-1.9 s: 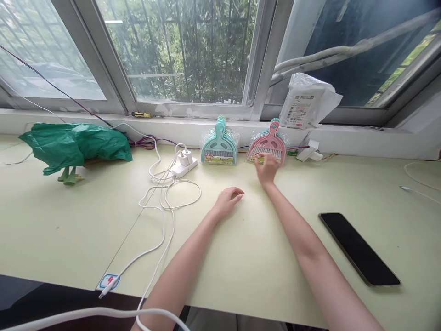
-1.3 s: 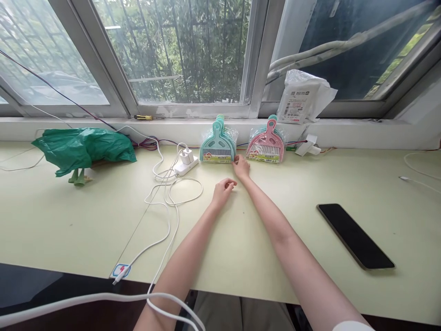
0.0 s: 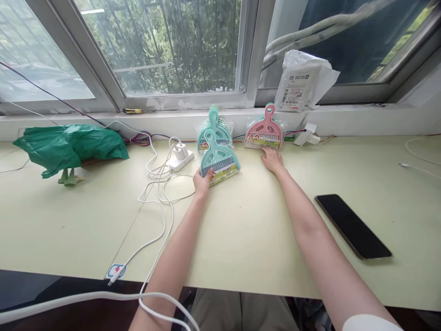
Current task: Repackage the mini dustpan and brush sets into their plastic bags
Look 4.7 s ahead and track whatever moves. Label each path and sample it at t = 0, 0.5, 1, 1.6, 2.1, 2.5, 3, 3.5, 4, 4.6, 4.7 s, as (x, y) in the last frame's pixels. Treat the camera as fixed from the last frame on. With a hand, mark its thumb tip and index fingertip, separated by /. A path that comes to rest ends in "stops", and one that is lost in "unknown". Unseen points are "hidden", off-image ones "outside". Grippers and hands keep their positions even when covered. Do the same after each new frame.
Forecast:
light blue mini dustpan: (219, 161) (220, 162) (220, 162) (221, 163) (223, 165) (223, 165) (224, 166) (235, 172) (247, 173) stops
light blue mini brush: (220, 162) (221, 163) (221, 163) (222, 164) (223, 165) (223, 165) (224, 166) (235, 171) (248, 173) stops
clear plastic bag: (220, 164) (221, 165) (222, 165) (223, 166) (225, 167) (225, 168) (225, 170) (236, 177) (251, 178) stops
colorful paper label: (224, 174) (225, 175) (225, 175) (226, 175) (227, 176) (227, 176) (226, 180) (241, 187) (262, 190) (264, 195) (266, 194)
left hand: (214, 167)/(210, 169) (215, 167)/(211, 170) (215, 168)/(211, 170) (215, 168)/(212, 171) (211, 168)/(213, 174) (211, 168)/(213, 174) (213, 169)/(212, 167) (224, 175)/(220, 171) (240, 198)/(243, 186) (232, 180)/(236, 176) (229, 178)/(228, 168)
right hand: (262, 156)/(262, 148) (265, 154)/(262, 150) (265, 155)/(262, 148) (266, 152)/(263, 145) (266, 152)/(264, 144) (267, 149)/(264, 139) (233, 183)/(229, 184) (248, 186)/(243, 189) (260, 182)/(260, 174) stops

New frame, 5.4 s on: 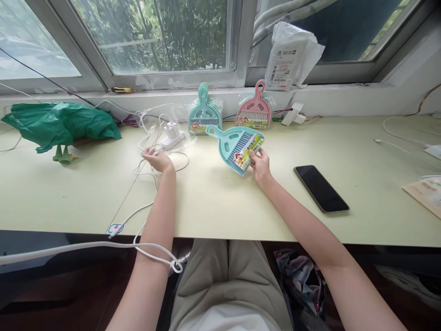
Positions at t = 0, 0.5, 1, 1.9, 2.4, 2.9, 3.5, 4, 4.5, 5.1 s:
light blue mini dustpan: (238, 148) (233, 151) (226, 158) (234, 171) (232, 172) (217, 171) stops
light blue mini brush: (238, 147) (233, 150) (225, 159) (234, 171) (253, 162) (259, 164) (258, 169) stops
colorful paper label: (249, 152) (244, 154) (283, 144) (332, 159) stops
left hand: (162, 151)/(152, 146) (221, 151)/(220, 147) (211, 150)/(214, 150) (228, 154)/(231, 156) (224, 153)/(228, 155) (206, 156)/(208, 157) (198, 152)/(202, 154) (200, 144)/(203, 144) (207, 132)/(208, 133) (201, 120)/(202, 113)
right hand: (249, 150)/(252, 148) (245, 151)/(246, 151) (280, 147)/(276, 147) (237, 159)/(239, 161) (249, 148)/(242, 156) (263, 150)/(262, 155) (265, 150)/(266, 153) (263, 153)/(263, 156) (261, 152)/(261, 156) (255, 154)/(256, 158)

